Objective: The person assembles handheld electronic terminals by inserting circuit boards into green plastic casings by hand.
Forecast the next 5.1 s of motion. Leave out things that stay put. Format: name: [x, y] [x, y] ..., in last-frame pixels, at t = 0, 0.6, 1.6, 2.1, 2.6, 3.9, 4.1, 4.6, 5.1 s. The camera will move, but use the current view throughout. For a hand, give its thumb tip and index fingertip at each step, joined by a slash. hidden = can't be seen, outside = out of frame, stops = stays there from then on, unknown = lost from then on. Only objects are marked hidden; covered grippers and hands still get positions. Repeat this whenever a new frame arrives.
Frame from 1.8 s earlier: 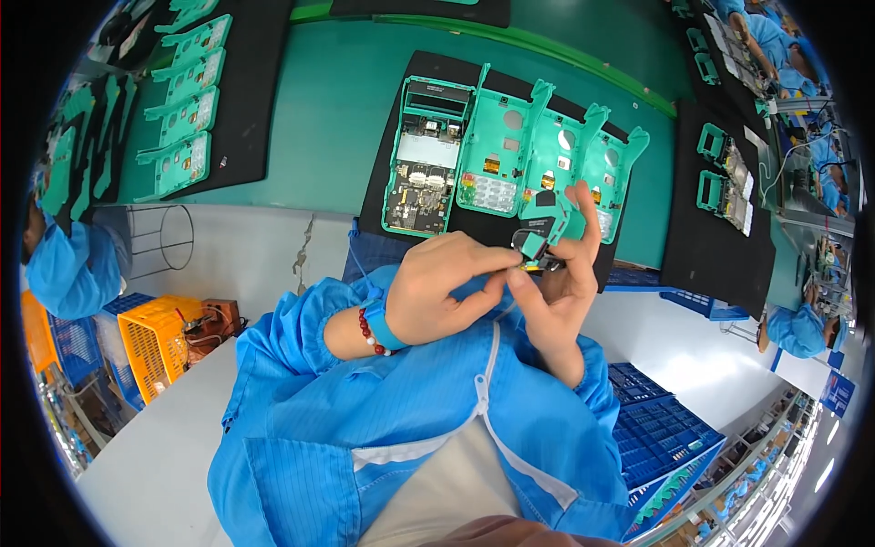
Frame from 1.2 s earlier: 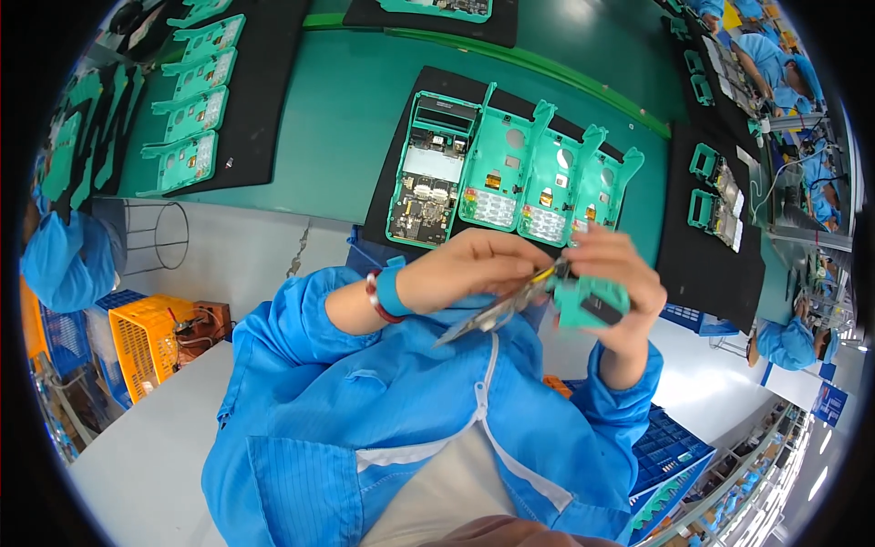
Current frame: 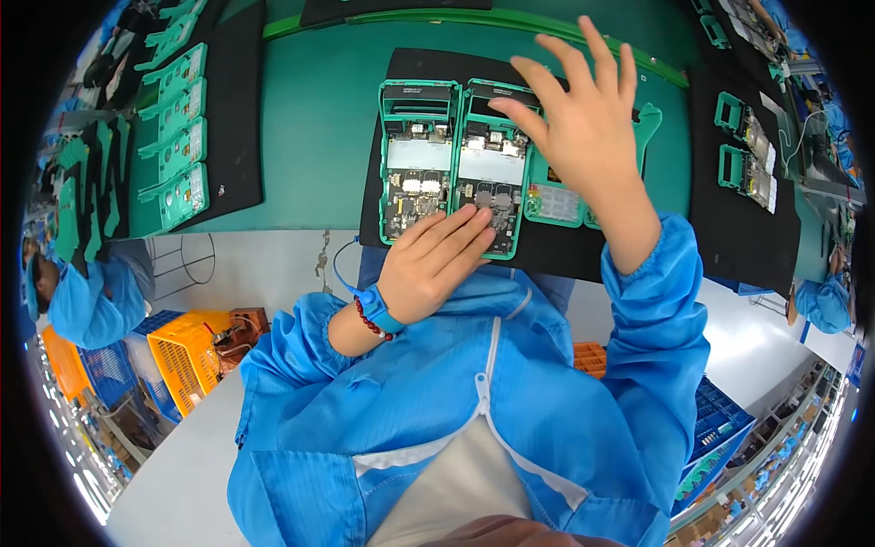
green terminal casing: [492, 171] [498, 158] [436, 203] [483, 160] stops
circuit board with green printer bracket: [749, 176] [749, 176] [749, 176] [749, 176] [744, 178] [530, 257] [526, 250] [518, 273] [532, 262]
left hand: [471, 260]/[490, 231] [464, 230]/[472, 189] [322, 209]/[371, 172] [462, 242]/[483, 213] [493, 272]/[513, 231] [534, 289]/[546, 202] [529, 289]/[528, 181] [507, 276]/[510, 243] [518, 280]/[518, 258]
right hand: [500, 103]/[530, 68] [559, 127]/[596, 69] [460, 227]/[517, 168] [710, 198]/[706, 184] [730, 193]/[710, 206] [546, 263]/[557, 243] [536, 272]/[579, 204] [541, 286]/[586, 190] [527, 265]/[556, 240]

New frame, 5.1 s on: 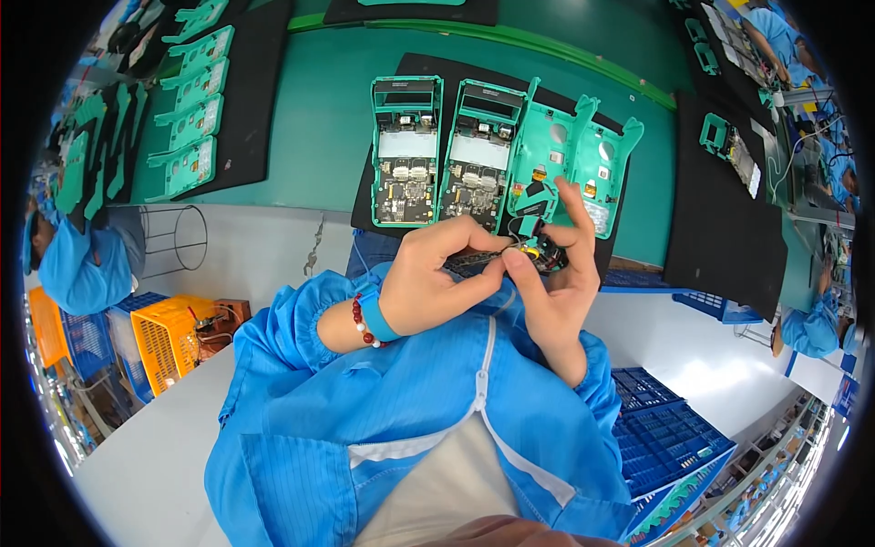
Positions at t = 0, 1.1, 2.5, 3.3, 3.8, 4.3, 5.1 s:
circuit board with green printer bracket: [511, 250] [520, 247] [564, 185] [546, 170] [554, 167] hidden hidden
green terminal casing: [543, 153] [543, 153] [543, 153] [548, 173] [555, 171] [486, 137] [487, 177]
left hand: [498, 269]/[499, 247] [496, 273]/[510, 251] [494, 256]/[505, 248] [490, 249]/[521, 233] [517, 246]/[545, 221] [378, 125]/[410, 115] [359, 156]/[399, 135]
right hand: [507, 255]/[536, 234] [505, 266]/[531, 243] [573, 177]/[598, 127] [529, 119]/[570, 97] [556, 113]/[570, 86] [517, 205]/[612, 143] [504, 207]/[571, 157]

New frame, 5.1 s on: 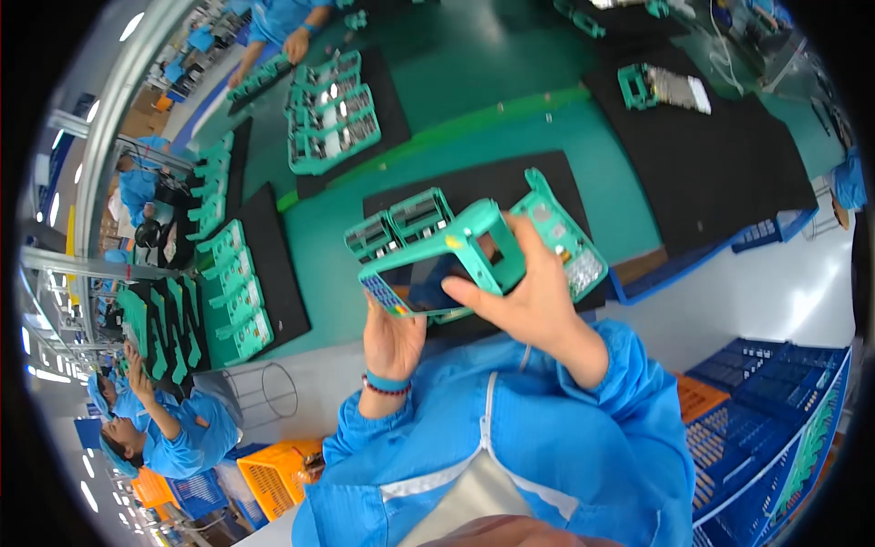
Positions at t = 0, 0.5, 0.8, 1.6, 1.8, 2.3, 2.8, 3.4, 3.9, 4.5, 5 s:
green terminal casing: [435, 271] [438, 284] [434, 286] [447, 288] [444, 282] [454, 282] [458, 288] [451, 297] [456, 301] stops
left hand: [362, 291]/[383, 264] [376, 292]/[391, 265] [372, 295]/[389, 263] [381, 295]/[397, 273] [379, 292]/[394, 267] [402, 298]/[416, 270] [408, 308]/[424, 275] [399, 323]/[413, 288] [398, 319]/[420, 290] [404, 315]/[428, 290] [404, 308]/[426, 284]
right hand: [451, 288]/[490, 219] [460, 301]/[489, 241] [462, 303]/[486, 212] [483, 291]/[497, 226] [490, 277]/[502, 233] [499, 260]/[510, 219] [505, 261]/[528, 231] [504, 282]/[520, 247] [510, 272]/[510, 247] [512, 277]/[509, 261] [525, 284]/[504, 267]

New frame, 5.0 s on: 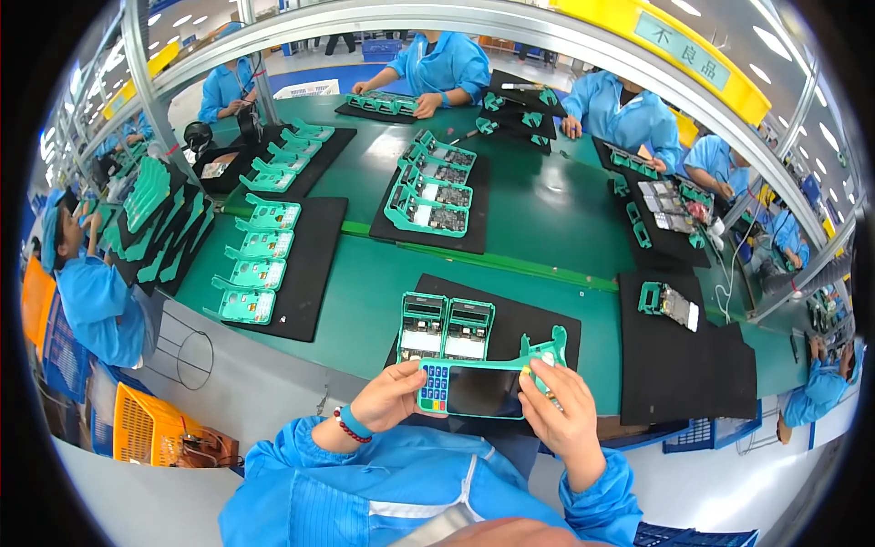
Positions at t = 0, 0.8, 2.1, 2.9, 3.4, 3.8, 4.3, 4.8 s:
circuit board with green printer bracket: hidden hidden hidden hidden hidden [519, 337] [512, 355] [464, 333]
green terminal casing: [479, 387] [483, 393] [477, 379] [469, 373] [460, 368] [525, 342] [512, 359] [464, 335]
green terminal casing: [545, 350] [545, 350] [545, 350] [545, 350] [551, 375] [580, 367] [550, 366] [505, 337]
left hand: [420, 373]/[442, 366] [430, 385]/[451, 371] [414, 377]/[441, 367] [397, 353]/[430, 350] [381, 351]/[409, 338] [486, 401]/[502, 369] [501, 433]/[515, 397] [447, 415]/[458, 377]
right hand: [524, 399]/[523, 380] [521, 382]/[535, 356] [512, 394]/[532, 356] [473, 409]/[521, 354] [523, 403]/[564, 354] [565, 392]/[588, 374] [546, 389]/[575, 368] [595, 342]/[601, 328]

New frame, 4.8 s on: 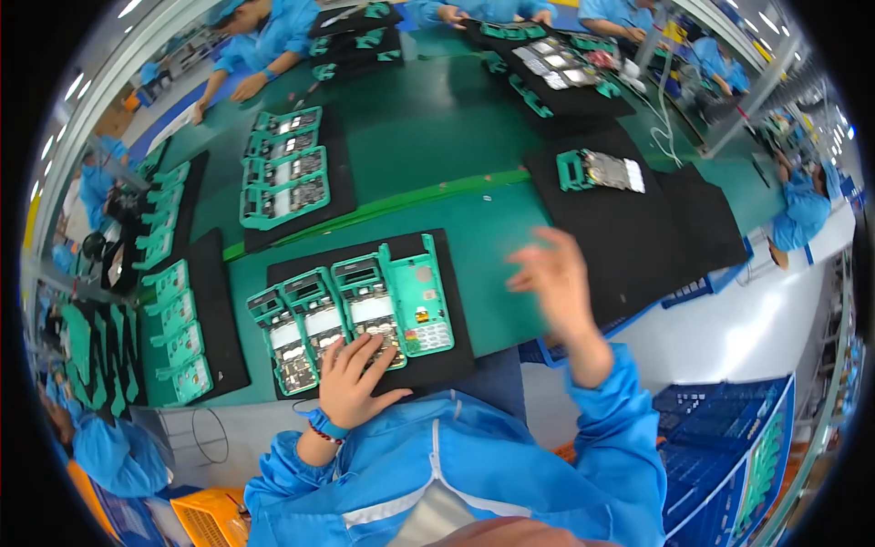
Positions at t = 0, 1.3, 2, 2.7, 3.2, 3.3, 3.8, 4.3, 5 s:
circuit board with green printer bracket: [603, 171] [490, 302] [451, 346] [454, 366] [466, 378] [463, 378] [461, 367] [468, 371] [536, 270]
left hand: [404, 392]/[393, 352] [385, 356]/[411, 326] [378, 391]/[384, 344] [414, 413]/[361, 347] [394, 398]/[390, 373] [397, 399]/[392, 376] [398, 405]/[389, 391] [404, 407]/[399, 390] [431, 382]/[439, 370]
right hand: [528, 255]/[533, 233] [421, 346]/[435, 282] [405, 383]/[391, 332] [416, 395]/[419, 315] [429, 400]/[429, 325] [431, 390]/[427, 338] [403, 394]/[408, 366] [412, 398]/[421, 371] [488, 295]/[500, 254]

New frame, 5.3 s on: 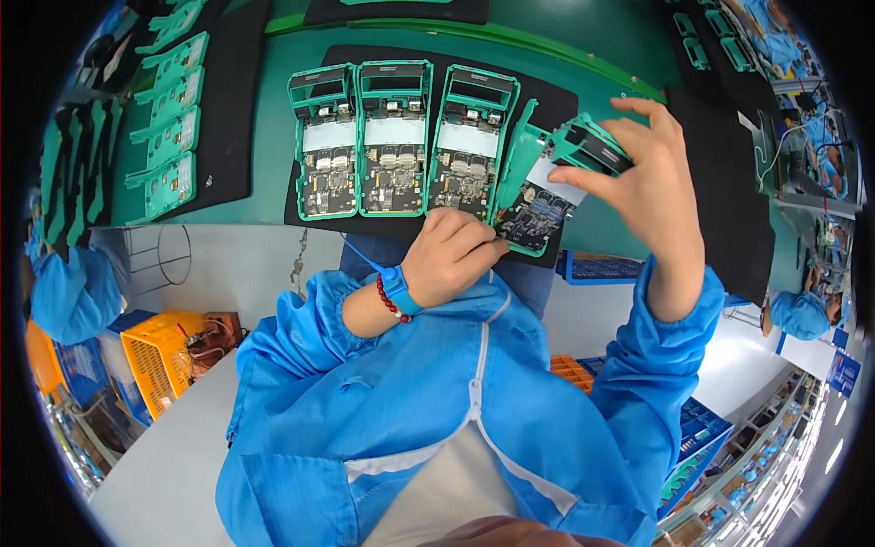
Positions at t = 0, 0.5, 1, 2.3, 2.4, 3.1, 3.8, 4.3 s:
circuit board with green printer bracket: [558, 183] [539, 179] [536, 198] hidden hidden hidden [551, 200] [557, 246]
green terminal casing: [524, 171] [550, 172] [544, 212] [539, 261] [544, 276] [550, 276] [606, 260] [619, 281]
left hand: [487, 258]/[503, 246] [492, 255]/[522, 236] [500, 263]/[535, 247] [366, 221]/[416, 198] [358, 227]/[408, 203] [390, 233]/[427, 202] [469, 281]/[483, 242] [496, 316]/[529, 304]
right hand: [567, 173]/[595, 134] [544, 129]/[571, 98] [560, 157]/[557, 130] [504, 292]/[560, 217] [504, 302]/[560, 217] [505, 283]/[558, 210] [602, 203]/[593, 163] [601, 197]/[584, 188]

